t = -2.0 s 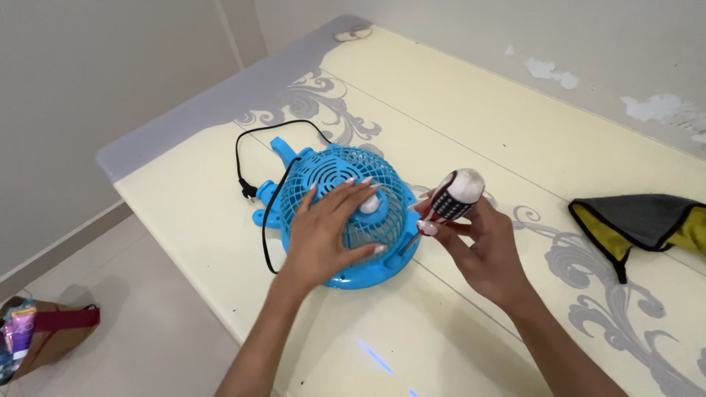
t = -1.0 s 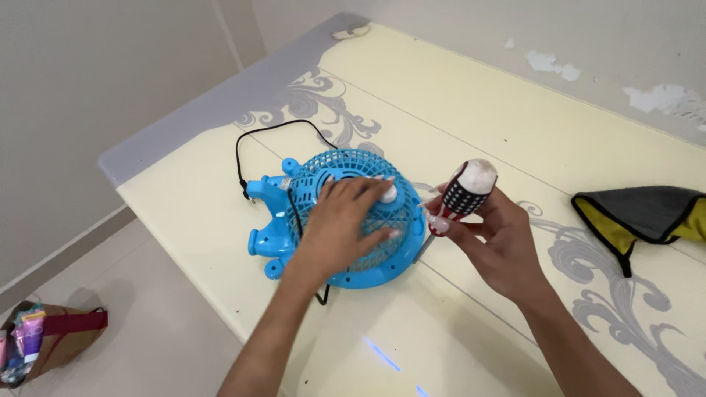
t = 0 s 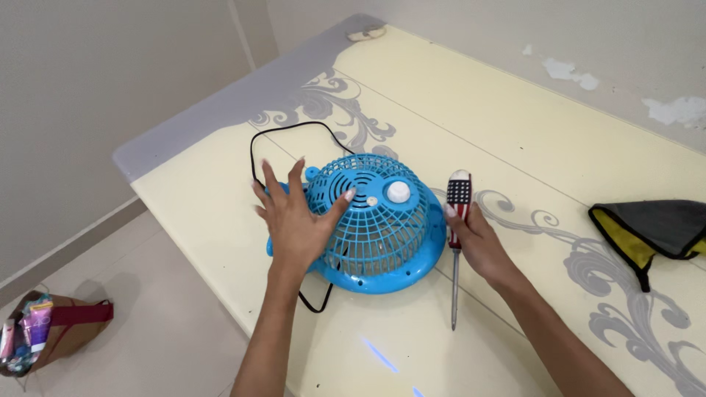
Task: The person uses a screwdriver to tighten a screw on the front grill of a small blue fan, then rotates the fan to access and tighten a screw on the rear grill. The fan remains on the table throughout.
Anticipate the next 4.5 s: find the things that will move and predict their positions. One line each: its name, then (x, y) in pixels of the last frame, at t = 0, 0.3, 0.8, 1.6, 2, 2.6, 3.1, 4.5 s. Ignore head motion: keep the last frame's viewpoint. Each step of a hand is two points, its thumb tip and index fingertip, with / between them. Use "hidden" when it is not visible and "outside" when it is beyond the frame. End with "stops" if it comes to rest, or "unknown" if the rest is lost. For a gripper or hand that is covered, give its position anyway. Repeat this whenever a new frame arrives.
small blue fan: (371, 222) (372, 219) (385, 183) (381, 191) (387, 214) (380, 222) (375, 222) (374, 227)
screwdriver with American flag handle: (457, 229) (458, 225) (485, 197) (484, 201) (476, 219) (483, 200) (498, 183) (476, 209)
left hand: (352, 196)/(300, 160) (355, 205)/(293, 159) (373, 223)/(307, 163) (365, 236)/(306, 171) (373, 209)/(329, 164) (391, 201)/(394, 166) (411, 236)/(408, 195) (424, 238)/(413, 203)
right hand: (449, 209)/(451, 218) (450, 207)/(448, 213) (485, 185)/(472, 172) (476, 187)/(475, 180) (461, 200)/(471, 209) (472, 191)/(477, 185) (487, 179)/(495, 169) (476, 229)/(465, 207)

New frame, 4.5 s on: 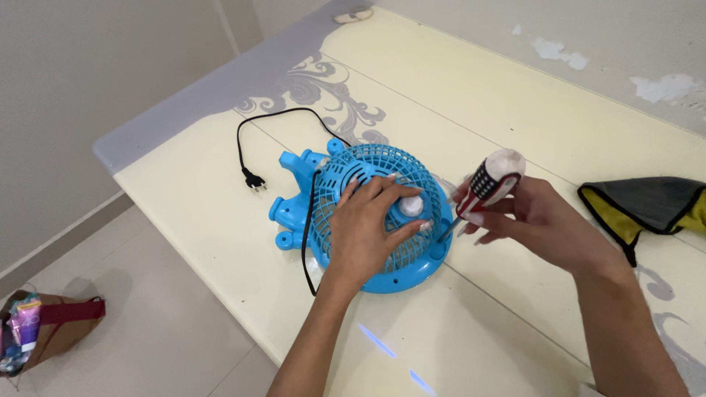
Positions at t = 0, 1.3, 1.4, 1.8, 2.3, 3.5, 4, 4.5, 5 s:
screwdriver with American flag handle: (478, 196) (466, 220) (471, 213) (451, 223) (454, 216) (453, 211) (454, 211) (453, 208) (460, 202)
left hand: (425, 227)/(414, 192) (408, 234)/(402, 165) (409, 235)/(402, 165) (412, 236)/(409, 167) (409, 244)/(417, 176) (434, 251)/(424, 235) (432, 252)/(425, 241) (434, 251)/(425, 242) (429, 258)/(415, 237)
right hand: (478, 217)/(467, 195) (461, 244)/(449, 225) (464, 240)/(453, 221) (441, 243)/(444, 223) (423, 233)/(440, 213) (427, 234)/(443, 218) (444, 232)/(442, 208) (449, 234)/(436, 209) (444, 230)/(441, 214)

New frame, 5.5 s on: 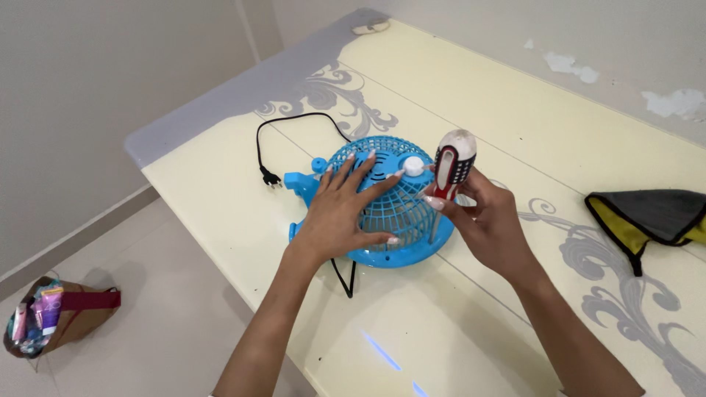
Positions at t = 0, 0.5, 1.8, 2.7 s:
screwdriver with American flag handle: (447, 182) (487, 139) (470, 180) (469, 175)
left hand: (395, 248)/(400, 177) (396, 246)/(401, 184) (403, 257)/(432, 213) (385, 244)/(425, 215)
right hand: (431, 201)/(432, 174) (468, 156)/(477, 135) (464, 187)/(469, 174) (445, 185)/(437, 167)

